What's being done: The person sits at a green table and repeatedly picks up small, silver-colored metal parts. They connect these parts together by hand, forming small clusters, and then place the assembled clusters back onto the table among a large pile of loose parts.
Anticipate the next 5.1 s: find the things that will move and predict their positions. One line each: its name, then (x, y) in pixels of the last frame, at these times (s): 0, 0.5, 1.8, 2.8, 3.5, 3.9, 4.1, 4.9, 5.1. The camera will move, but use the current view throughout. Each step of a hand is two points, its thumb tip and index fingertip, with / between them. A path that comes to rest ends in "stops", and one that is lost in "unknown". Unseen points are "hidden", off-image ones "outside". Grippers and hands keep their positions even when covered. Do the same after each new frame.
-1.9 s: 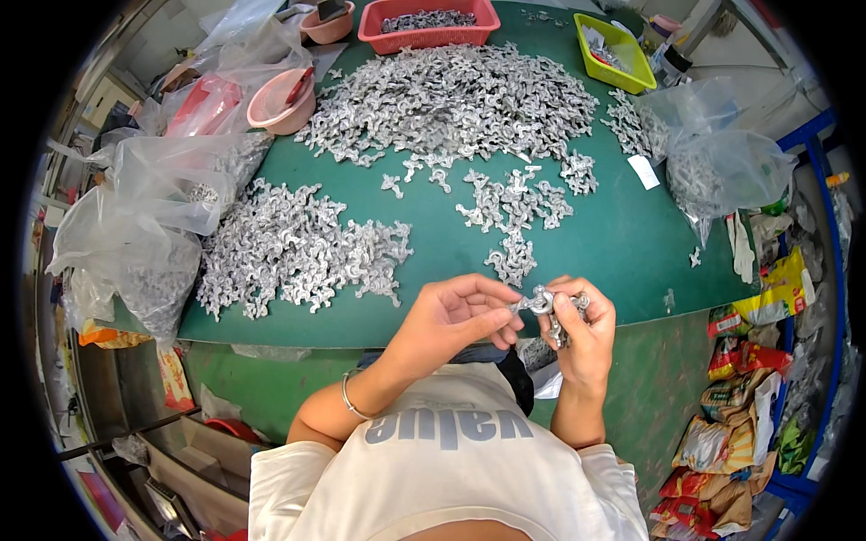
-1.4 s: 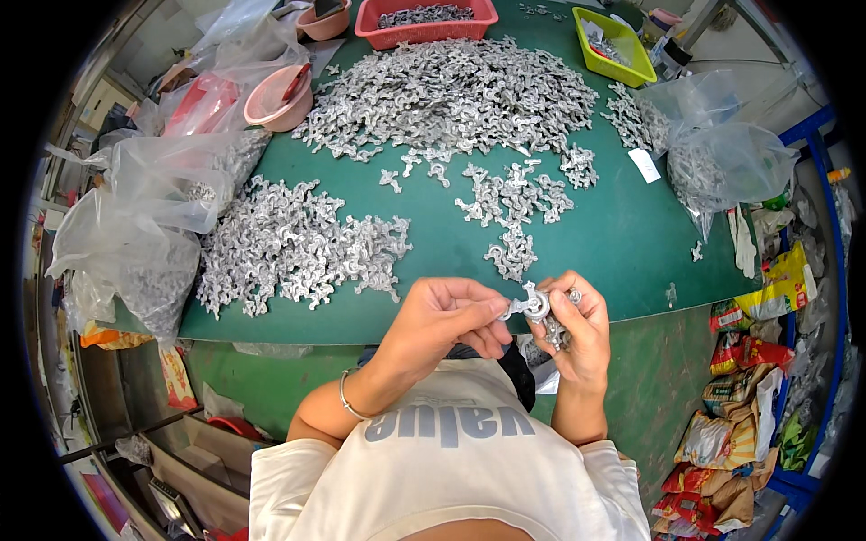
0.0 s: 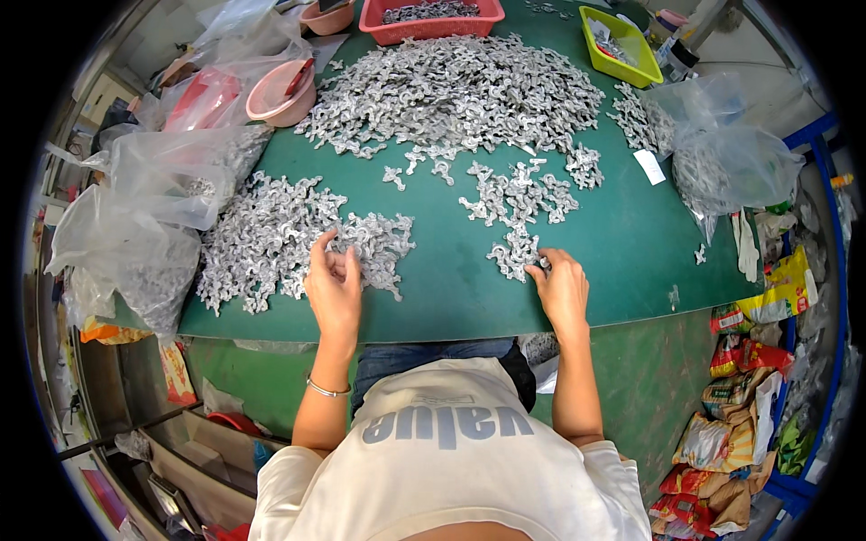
handful of silver metal parts: (545, 264) (544, 318) (538, 264) (543, 259) (552, 300) (556, 310) (556, 314) (551, 330) (551, 332)
silver three-armed metal part: (530, 266) (515, 294) (323, 257) hidden hidden hidden hidden hidden hidden
silver three-armed metal part: hidden hidden hidden (521, 241) (515, 282) (526, 299) (527, 303) (533, 316) (535, 320)
left hand: (352, 252)/(341, 236) (498, 304)/(505, 301) (336, 246)/(333, 243) (471, 293)/(470, 274) (486, 292)/(494, 275) (489, 299)/(496, 300) (491, 304)/(497, 308) (498, 320)/(504, 329) (500, 325)/(505, 333)
right hand: (534, 269)/(545, 256) (524, 300)/(529, 296) (524, 266)/(536, 253) (541, 254)/(544, 250) (538, 279)/(538, 288) (548, 282)/(544, 296) (552, 279)/(543, 298) (555, 283)/(539, 306) (557, 284)/(541, 309)

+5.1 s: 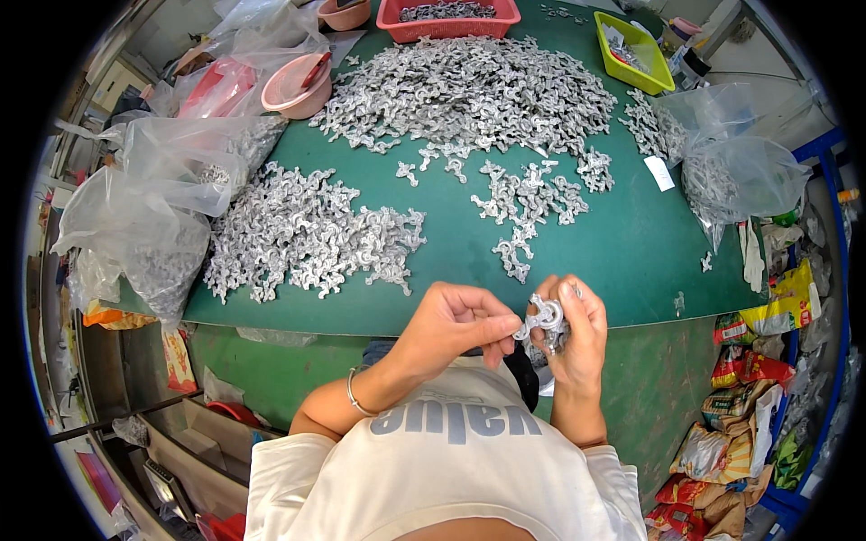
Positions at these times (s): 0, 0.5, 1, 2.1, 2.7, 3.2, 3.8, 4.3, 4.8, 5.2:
handful of silver metal parts: (559, 330) (561, 340) (546, 318) (562, 310) (592, 325) (592, 338) (592, 338) (579, 326) (569, 325) (569, 322)
silver three-armed metal part: hidden hidden hidden (536, 280) (550, 311) (548, 320) (548, 320) (548, 317) (547, 310) (549, 305)
left hand: (510, 320)/(514, 328) (518, 332)/(520, 337) (522, 321)/(519, 327) (522, 288)/(528, 280) (516, 329)/(526, 309) (516, 336)/(524, 313) (516, 333)/(522, 316) (513, 316)/(521, 322) (513, 306)/(523, 319) (516, 304)/(525, 313)
right hand: (567, 283)/(550, 307) (575, 286)/(556, 311) (560, 280)/(544, 287) (554, 288)/(552, 276) (567, 313)/(573, 304) (561, 326)/(571, 319) (563, 324)/(571, 320) (569, 306)/(568, 312) (569, 294)/(566, 306) (570, 289)/(567, 301)

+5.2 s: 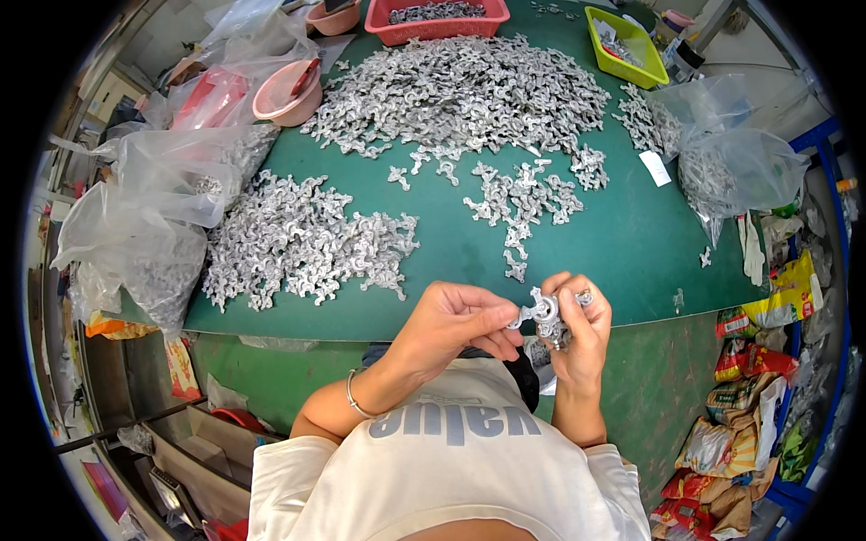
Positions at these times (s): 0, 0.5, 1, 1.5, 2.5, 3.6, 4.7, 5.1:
handful of silver metal parts: (563, 325) (566, 326) (570, 325) (566, 304) (671, 325) hidden hidden hidden
left hand: (506, 308)/(517, 317) (513, 325)/(521, 322) (518, 327)/(525, 324) (509, 304)/(520, 301) (474, 287)/(484, 284) (472, 299)/(481, 295) (505, 263)/(513, 238) (501, 266)/(506, 239)
right hand: (562, 291)/(560, 304) (563, 295)/(561, 304) (566, 294)/(563, 302) (556, 278)/(553, 284) (685, 308)/(671, 306) (628, 349)/(645, 349) (566, 182)/(563, 179) (556, 170)/(558, 168)

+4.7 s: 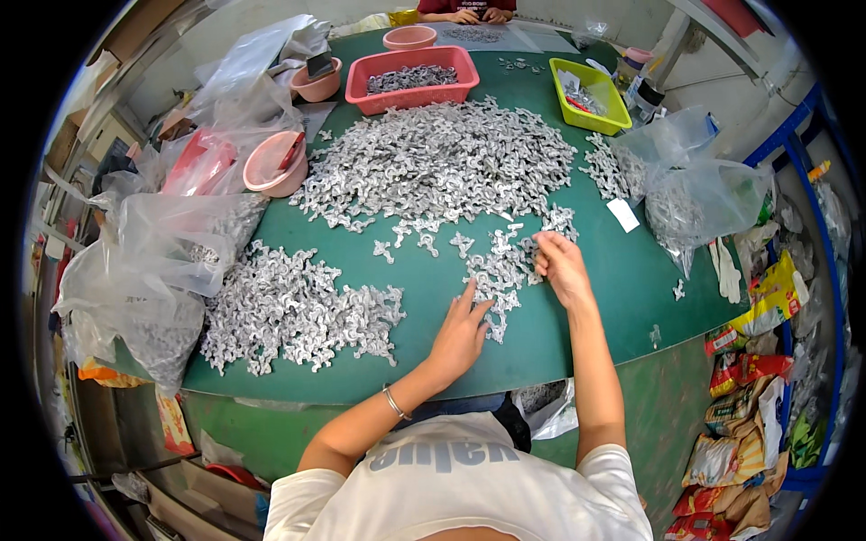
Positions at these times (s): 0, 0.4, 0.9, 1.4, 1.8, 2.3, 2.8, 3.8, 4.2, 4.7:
small metal scrap: (516, 226) (518, 227) (524, 234) (527, 233) (445, 94) hidden hidden hidden hidden hidden
medium pile of silver metal parts: (291, 310) (291, 310) (291, 310) (291, 310) (291, 310) (291, 310) (291, 310) (277, 313) stops
left hand: (485, 325)/(491, 301) (481, 328)/(484, 303) (424, 348)/(428, 331) (324, 367)/(320, 354) (329, 370)/(323, 356) (332, 370)/(326, 357) (333, 364)/(327, 351) (394, 323)/(388, 293) (391, 365)/(350, 328) (371, 339)/(335, 309)
right hand: (536, 244)/(533, 241) (527, 231)/(529, 228) (529, 238)/(528, 232) (530, 237)/(537, 235) (457, 86)/(451, 89) (449, 196)/(454, 201) (485, 200)/(492, 172) (386, 306)/(391, 276) (354, 298)/(354, 278) (329, 274)/(328, 260)

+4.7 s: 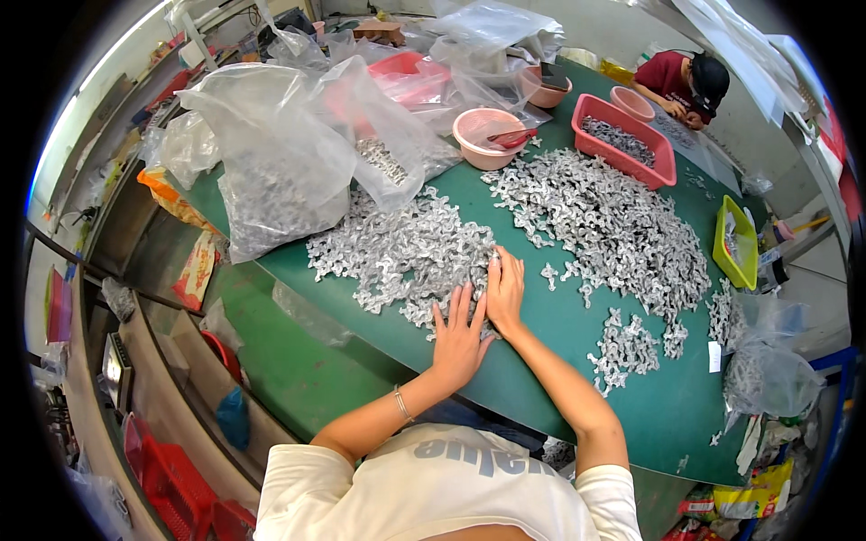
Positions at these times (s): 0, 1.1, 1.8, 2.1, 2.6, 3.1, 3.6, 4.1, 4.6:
small pile of silver metal parts: (624, 350) (631, 344) (633, 344) (638, 361) (639, 378) (651, 375) stops
silver three-armed metal part: hidden hidden hidden hidden hidden (656, 376) (656, 400) (650, 414) (649, 421)
left hand: (490, 339)/(482, 296) (373, 425)/(375, 425) (399, 424)/(404, 428) (419, 399)/(420, 391) (582, 421)/(600, 411) (606, 393)/(627, 374) (639, 416)/(648, 396) (633, 407)/(635, 410) (632, 412)/(631, 417)
right hand: (493, 263)/(496, 250) (588, 344)/(602, 318) (607, 367)/(618, 346) (621, 379)/(631, 365) (651, 368)/(661, 358) (665, 376)/(660, 374) (664, 411)/(663, 400) (661, 418)/(656, 417) (661, 423)/(657, 422)

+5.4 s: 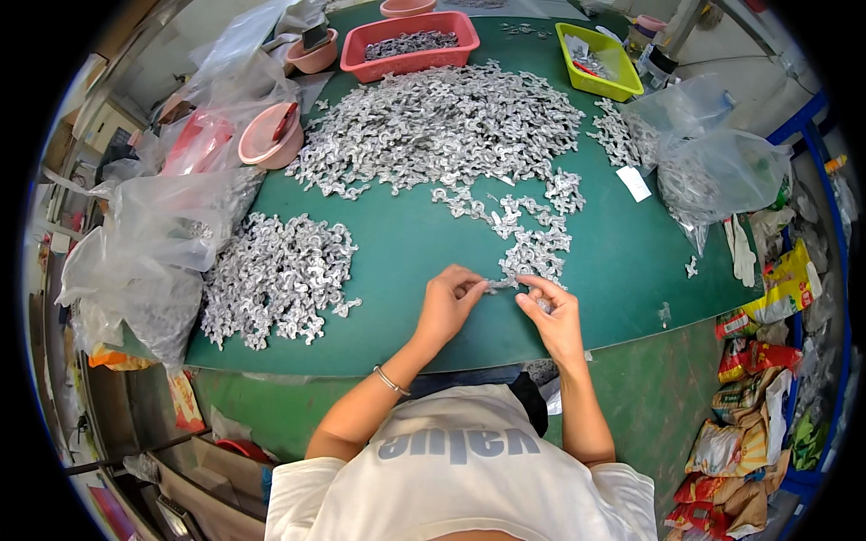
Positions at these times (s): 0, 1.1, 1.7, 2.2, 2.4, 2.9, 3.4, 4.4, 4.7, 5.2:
silver three-armed metal part: (545, 304) (566, 334) (552, 332) (585, 284) (584, 289) (579, 303) (572, 321) (569, 329) hidden hidden
silver three-armed metal part: (501, 284) (522, 321) (531, 315) hidden hidden hidden hidden hidden hidden hidden
silver three-armed metal part: hidden hidden hidden hidden hidden (559, 269) (518, 302) (510, 312) (363, 286) hidden
left hand: (485, 287)/(482, 282) (497, 323)/(509, 318) (498, 310)/(511, 323) (485, 305)/(494, 303) (487, 309)/(497, 306) (489, 311)/(498, 306) (498, 313)/(506, 288) (488, 296)/(494, 309) (361, 281)/(356, 284) (397, 286)/(394, 263)
right hand: (522, 297)/(520, 283) (538, 325)/(543, 313) (573, 288)/(556, 308) (584, 252)/(582, 255) (559, 261)/(567, 254) (564, 261)/(568, 258) (537, 306)/(539, 298) (537, 308)/(533, 316) (574, 268)/(579, 264) (571, 257)/(569, 265)

